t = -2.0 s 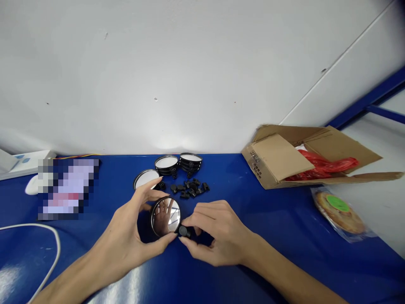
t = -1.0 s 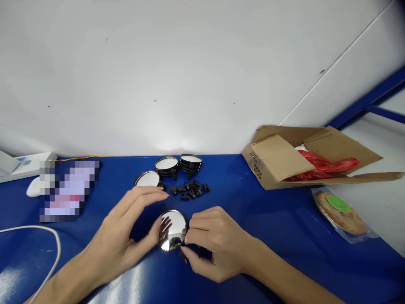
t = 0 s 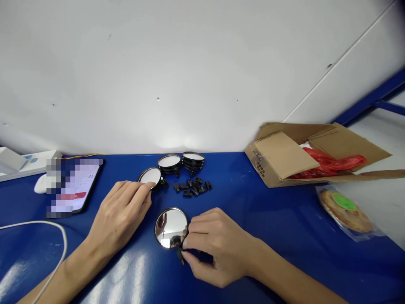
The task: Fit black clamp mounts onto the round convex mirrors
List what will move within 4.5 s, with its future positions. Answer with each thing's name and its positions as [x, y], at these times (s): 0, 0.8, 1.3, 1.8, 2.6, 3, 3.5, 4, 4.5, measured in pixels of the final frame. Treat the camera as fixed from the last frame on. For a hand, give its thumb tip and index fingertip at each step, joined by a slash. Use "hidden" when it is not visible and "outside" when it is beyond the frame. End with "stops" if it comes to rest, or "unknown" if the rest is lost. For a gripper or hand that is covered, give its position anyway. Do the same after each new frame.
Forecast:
round convex mirror with black clamp: [171, 228] [178, 237] stops
round convex mirror: [150, 177] [178, 206] [169, 215] [161, 222] [161, 222] [157, 218] [156, 217] [160, 222] [163, 223]
black clamp mount: hidden hidden hidden hidden [214, 185] [201, 194] [188, 214] [186, 218] [185, 217]
right hand: [187, 252]/[193, 260] [183, 222]/[198, 234] [175, 239]/[192, 243] [202, 191]/[204, 207] [209, 185]/[213, 187] [197, 190]/[197, 191] [186, 237]/[189, 205] [179, 234]/[192, 215] [177, 230]/[188, 217]

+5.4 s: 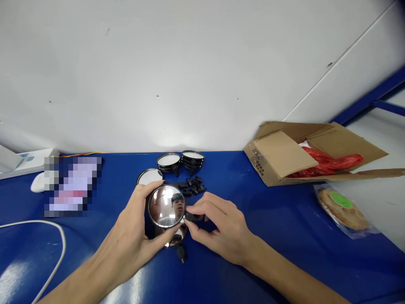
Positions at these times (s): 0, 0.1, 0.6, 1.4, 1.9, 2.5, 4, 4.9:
round convex mirror with black clamp: [174, 236] [174, 236] [174, 236] [156, 235] [153, 232] [155, 237] [151, 246] [151, 246]
round convex mirror: [167, 206] [171, 200] [184, 198] [183, 227] [183, 228] [184, 217] stops
round convex mirror: [150, 178] [150, 178] [150, 178] [150, 178] [150, 178] [150, 178] [149, 201] [155, 213]
black clamp mount: [192, 217] [194, 215] [201, 216] [195, 250] [195, 248] [195, 246] [192, 242] [192, 242]
black clamp mount: hidden hidden hidden hidden hidden hidden [193, 203] [186, 211]
left hand: [171, 217]/[163, 183] [170, 217]/[161, 181] [177, 250]/[173, 183] [168, 250]/[181, 208] [174, 240]/[166, 203] [173, 240]/[171, 201] [162, 207]/[159, 175] [162, 218]/[168, 197]
right hand: [192, 215]/[186, 216] [194, 212]/[190, 215] [202, 209]/[208, 222] [190, 246]/[198, 246] [183, 245]/[183, 220] [179, 232]/[183, 211] [189, 206]/[192, 205] [181, 220]/[185, 215]

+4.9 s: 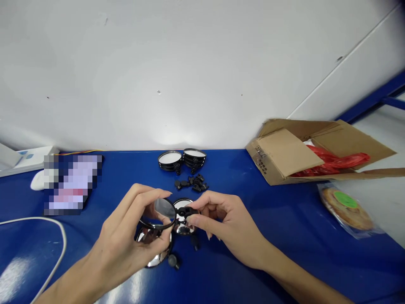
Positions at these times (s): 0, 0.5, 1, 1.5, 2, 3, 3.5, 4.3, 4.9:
round convex mirror: [157, 213] [160, 217] [160, 219] [162, 222] [162, 220] [173, 205] [172, 205] [180, 231] [195, 224]
black clamp mount: [189, 211] [188, 213] [188, 214] [188, 219] [190, 218] [196, 216] [195, 219] [197, 272] [203, 260]
left hand: [163, 218]/[169, 196] [163, 220]/[174, 202] [166, 221]/[175, 203] [168, 226]/[176, 204] [174, 226]/[179, 194] [177, 221]/[176, 183] [175, 221]/[173, 183] [182, 271]/[183, 189] [185, 249]/[175, 184]
right hand: [184, 220]/[187, 215] [183, 220]/[188, 218] [183, 225]/[189, 220] [181, 227]/[187, 221] [185, 224]/[181, 216] [192, 219]/[193, 214] [193, 227]/[195, 220] [195, 299]/[178, 207] [206, 278]/[174, 205]

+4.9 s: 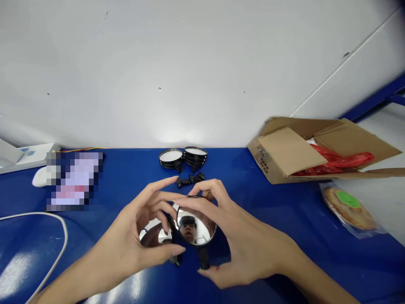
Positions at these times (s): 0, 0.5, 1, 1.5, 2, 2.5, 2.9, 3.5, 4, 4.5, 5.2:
round convex mirror with black clamp: [156, 236] [155, 238] [151, 233] stops
round convex mirror: [196, 221] [218, 214] stops
round convex mirror: [170, 155] [170, 155] [170, 155] [170, 155] [170, 155] [170, 155] [170, 155] [170, 155] [172, 156] [164, 152] [160, 189]
black clamp mount: [204, 258] [223, 241] [219, 239] stops
left hand: [186, 246]/[176, 181] [156, 266]/[170, 216] [147, 251]/[162, 215] [142, 249]/[162, 221] [144, 247]/[166, 217] [144, 248]/[165, 212] [162, 234]/[163, 198] [167, 193]/[171, 165] [170, 193]/[172, 167] [159, 189]/[168, 160] [153, 197]/[169, 190]
right hand: [207, 274]/[175, 202] [224, 263]/[203, 207] [219, 261]/[199, 206] [215, 264]/[199, 208] [216, 262]/[203, 210] [216, 261]/[202, 207] [209, 244]/[201, 200] [206, 195]/[206, 197] [209, 191]/[197, 186] [205, 192]/[196, 193] [203, 190]/[198, 192]

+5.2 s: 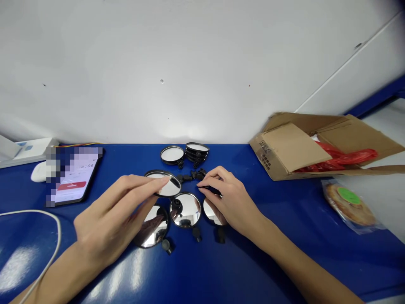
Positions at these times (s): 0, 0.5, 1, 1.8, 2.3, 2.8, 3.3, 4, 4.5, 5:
round convex mirror: [163, 184] [162, 184] [175, 188] [163, 196] [166, 204] [168, 204] [167, 199] [169, 197] [174, 209] [218, 202]
black clamp mount: [204, 186] [197, 195] [194, 213] [201, 197] [202, 202] [203, 205] [198, 206] [198, 210] [192, 240] [224, 233]
left hand: [155, 192]/[172, 185] [153, 215]/[168, 196] [164, 223]/[188, 206] [174, 199]/[156, 203] [177, 207]/[156, 217] [178, 211]/[153, 220] [179, 201]/[165, 201] [179, 200]/[175, 199] [183, 209]/[179, 214] [174, 196]/[181, 208]
right hand: [205, 186]/[199, 188] [196, 190]/[196, 193] [183, 215]/[186, 226] [193, 204]/[193, 192] [192, 210]/[195, 198] [191, 215]/[193, 206] [188, 214]/[187, 201] [191, 215]/[190, 207] [183, 256]/[182, 195] [216, 255]/[203, 190]

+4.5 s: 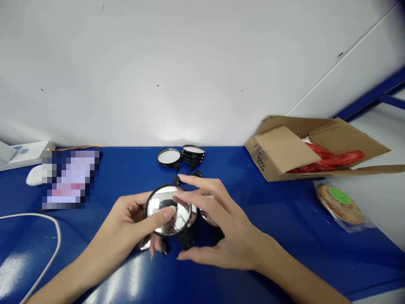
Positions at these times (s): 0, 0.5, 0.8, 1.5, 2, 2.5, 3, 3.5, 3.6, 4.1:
round convex mirror: [169, 210] [212, 202] [216, 208] stops
round convex mirror: [194, 149] [194, 149] [194, 149] [194, 149] [193, 149] [191, 149] [187, 155] [157, 190] [151, 187] [150, 191]
black clamp mount: [186, 240] [218, 233] stops
left hand: [178, 210]/[175, 215] [169, 197]/[176, 209] [166, 192]/[170, 193] [162, 195]/[157, 173] [164, 201]/[166, 177] [163, 201]/[168, 177] [162, 194]/[169, 183] [167, 191]/[166, 194] [164, 187]/[161, 188] [168, 188]/[161, 186]
right hand: [178, 257]/[176, 196] [211, 255]/[198, 191] [211, 248]/[203, 191] [208, 206]/[202, 184] [193, 162]/[192, 155] [191, 156]/[188, 158] [194, 166]/[187, 169] [189, 204]/[180, 204] [201, 181]/[195, 184] [203, 182]/[203, 182]

